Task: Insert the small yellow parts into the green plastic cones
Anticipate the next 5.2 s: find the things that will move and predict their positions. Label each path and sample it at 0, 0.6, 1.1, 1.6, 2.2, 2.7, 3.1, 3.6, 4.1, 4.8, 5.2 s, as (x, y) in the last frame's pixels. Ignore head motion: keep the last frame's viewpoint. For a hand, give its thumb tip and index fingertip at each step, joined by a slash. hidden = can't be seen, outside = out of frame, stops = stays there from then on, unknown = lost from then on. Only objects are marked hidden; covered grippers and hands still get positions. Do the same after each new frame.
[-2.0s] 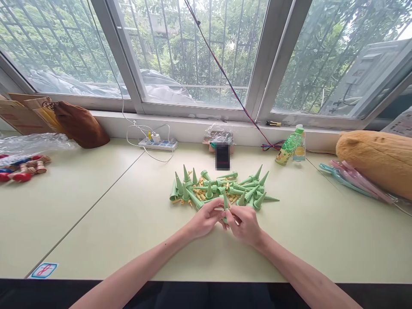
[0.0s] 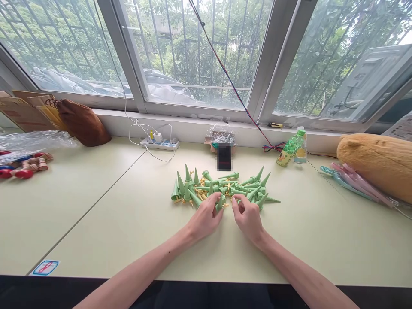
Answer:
left hand: (223, 209)/(224, 197) (225, 207)/(223, 196) (225, 207)/(223, 197) (225, 207)/(223, 198) (226, 207)/(224, 198) (224, 206)/(222, 195) (218, 203)/(216, 201) (222, 211)/(219, 220) (224, 210)/(223, 215) (222, 208)/(221, 216) (218, 204)/(219, 208)
right hand: (234, 200)/(231, 201) (232, 206)/(229, 194) (231, 208)/(228, 195) (232, 207)/(228, 197) (231, 207)/(229, 200) (230, 207)/(228, 206) (231, 208)/(230, 210) (231, 204)/(232, 212) (230, 209)/(229, 217) (230, 208)/(228, 206) (234, 203)/(232, 204)

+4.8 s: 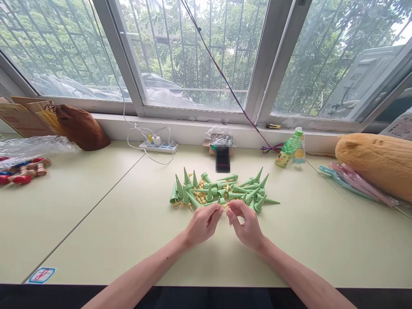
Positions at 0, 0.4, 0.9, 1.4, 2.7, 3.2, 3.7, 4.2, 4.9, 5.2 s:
left hand: (221, 211)/(221, 219) (217, 207)/(218, 210) (223, 207)/(220, 203) (215, 199)/(214, 204) (217, 201)/(216, 205) (218, 202)/(217, 206) (220, 203)/(219, 206) (220, 200)/(218, 206) (222, 205)/(220, 209) (222, 204)/(220, 208)
right hand: (230, 211)/(228, 208) (233, 205)/(231, 206) (233, 204)/(231, 205) (233, 204)/(230, 203) (227, 208)/(224, 206) (227, 208)/(223, 207) (227, 206)/(226, 212) (225, 210)/(222, 207) (226, 208)/(230, 222) (224, 210)/(224, 211)

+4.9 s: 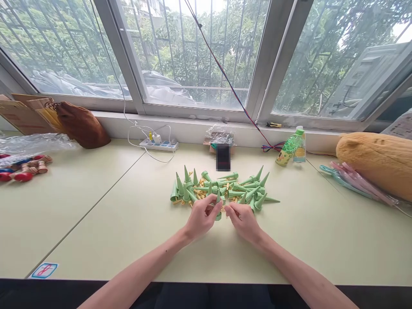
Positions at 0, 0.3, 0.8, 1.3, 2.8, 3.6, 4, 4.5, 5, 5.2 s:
right hand: (226, 206)/(230, 220) (224, 208)/(224, 210) (225, 207)/(231, 219) (226, 207)/(228, 218) (225, 207)/(224, 208) (225, 207)/(224, 212) (226, 205)/(227, 216) (226, 207)/(229, 218) (225, 207)/(225, 212) (226, 207)/(230, 217)

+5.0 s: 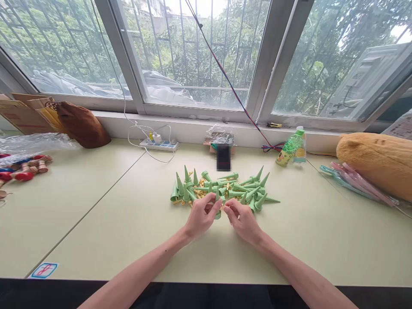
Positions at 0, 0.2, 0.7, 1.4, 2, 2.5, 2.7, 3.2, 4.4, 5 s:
left hand: (221, 202)/(219, 206) (222, 204)/(220, 208) (221, 200)/(219, 206) (220, 196)/(220, 202) (221, 200)/(223, 201) (221, 200)/(228, 200) (222, 201)/(229, 201) (226, 205)/(229, 207) (227, 204)/(226, 211) (222, 198)/(223, 206)
right hand: (225, 207)/(225, 212) (226, 207)/(230, 218) (225, 207)/(226, 209) (226, 207)/(224, 209) (226, 208)/(228, 217) (224, 216)/(229, 222) (223, 217)/(231, 225) (223, 217)/(233, 226) (223, 217)/(234, 227) (226, 213)/(232, 223)

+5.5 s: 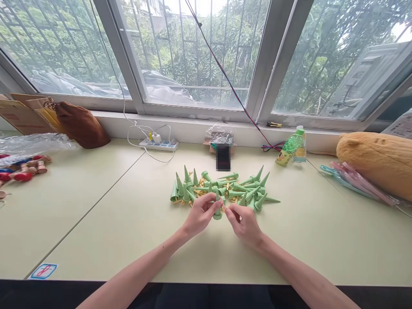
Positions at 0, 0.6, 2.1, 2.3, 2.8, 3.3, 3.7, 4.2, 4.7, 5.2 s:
green plastic cone: (218, 206) (219, 204) (178, 158) (169, 158) (175, 171) (176, 172) stops
small yellow plastic valve: (223, 209) (225, 209) (183, 153) (173, 153) hidden hidden hidden hidden hidden hidden
left hand: (223, 201)/(221, 206) (222, 205)/(220, 211) (180, 153)/(178, 153) (168, 150)/(167, 152) (180, 170)/(178, 171) (175, 167)/(176, 172) (173, 172)/(174, 174) (217, 202)/(219, 203) (212, 204)/(215, 203) (212, 206)/(216, 203)
right hand: (227, 210)/(234, 222) (227, 207)/(234, 219) (220, 219)/(232, 224) (220, 219)/(233, 225) (219, 214)/(230, 220) (220, 213)/(230, 220) (219, 214)/(229, 223) (220, 215)/(228, 225) (224, 209)/(223, 214) (229, 208)/(227, 199)

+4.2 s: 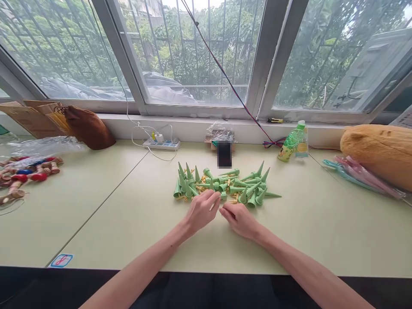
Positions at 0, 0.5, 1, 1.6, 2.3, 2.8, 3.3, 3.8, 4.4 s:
left hand: (218, 198)/(220, 199) (214, 200)/(217, 199) (215, 202)/(218, 199) (216, 198)/(217, 200) (221, 201)/(222, 197) (219, 197)/(224, 197) (220, 199)/(223, 193) (220, 200)/(217, 182) (220, 199)/(220, 192)
right hand: (222, 210)/(230, 220) (226, 205)/(225, 210) (230, 204)/(228, 196) (227, 204)/(227, 206) (233, 200)/(233, 203) (231, 206)/(229, 206) (234, 201)/(231, 200) (234, 204)/(232, 202) (228, 205)/(227, 193)

